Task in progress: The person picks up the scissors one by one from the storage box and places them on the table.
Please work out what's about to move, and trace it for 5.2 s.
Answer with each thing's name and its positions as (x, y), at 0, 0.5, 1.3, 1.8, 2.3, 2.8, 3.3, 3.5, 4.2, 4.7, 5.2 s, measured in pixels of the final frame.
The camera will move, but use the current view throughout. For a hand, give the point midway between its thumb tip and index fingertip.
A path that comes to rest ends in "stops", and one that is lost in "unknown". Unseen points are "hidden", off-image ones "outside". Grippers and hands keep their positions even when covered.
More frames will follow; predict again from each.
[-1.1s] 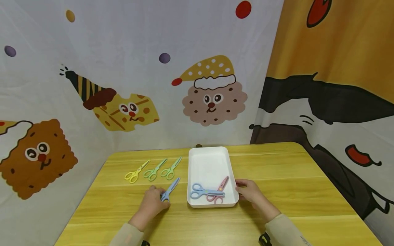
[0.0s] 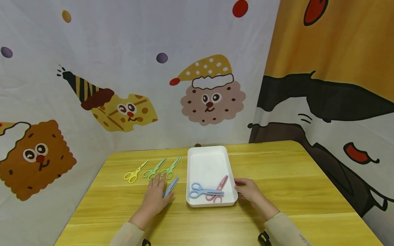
blue scissors: (205, 192) (205, 192) (205, 192) (205, 192) (206, 191) (207, 189) (208, 188) (208, 188) (209, 188) (207, 181) (204, 178)
left hand: (170, 183) (182, 181) (203, 183) (205, 189) (201, 193) (203, 194) (206, 193) (207, 193) (208, 195) (207, 190) (205, 185)

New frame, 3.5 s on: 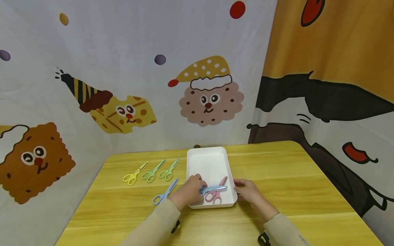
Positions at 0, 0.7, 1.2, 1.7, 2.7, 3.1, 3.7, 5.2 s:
blue scissors: (207, 189) (208, 189) (206, 182) (203, 179) (184, 173) (175, 175) (165, 177) (144, 189)
left hand: (206, 194) (207, 196) (207, 191) (205, 186) (186, 179) (177, 180) (167, 183) (145, 196)

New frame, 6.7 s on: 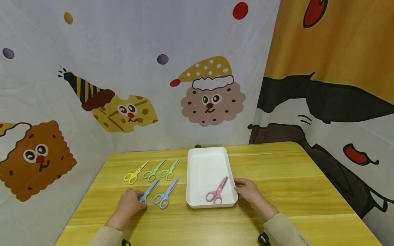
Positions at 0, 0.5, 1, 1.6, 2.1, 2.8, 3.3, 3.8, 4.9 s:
left hand: (144, 202) (145, 202) (144, 196) (160, 178) (171, 175) (188, 175) (200, 176) (210, 179) (221, 195)

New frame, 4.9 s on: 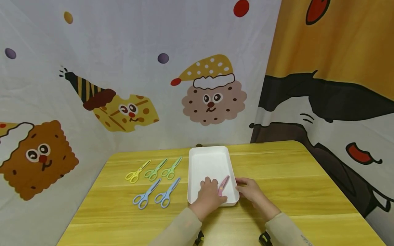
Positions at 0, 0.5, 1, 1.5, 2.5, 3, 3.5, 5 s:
pink scissors: (220, 189) (220, 189) (220, 188) (219, 189) (213, 184) (210, 180) (203, 178) (189, 173)
left hand: (223, 194) (223, 196) (220, 197) (218, 198) (215, 192) (211, 189) (204, 185) (190, 182)

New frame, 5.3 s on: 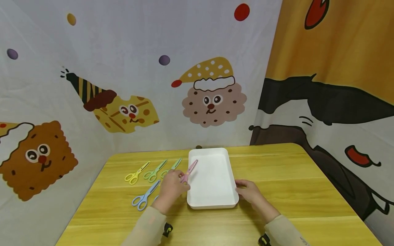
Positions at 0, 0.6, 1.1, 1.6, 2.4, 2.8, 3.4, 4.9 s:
pink scissors: (186, 176) (181, 175) (173, 176) (167, 177) (156, 180) (149, 182) (139, 185) hidden
left hand: (186, 183) (181, 182) (174, 183) (166, 184) (156, 187) (149, 189) (140, 192) unknown

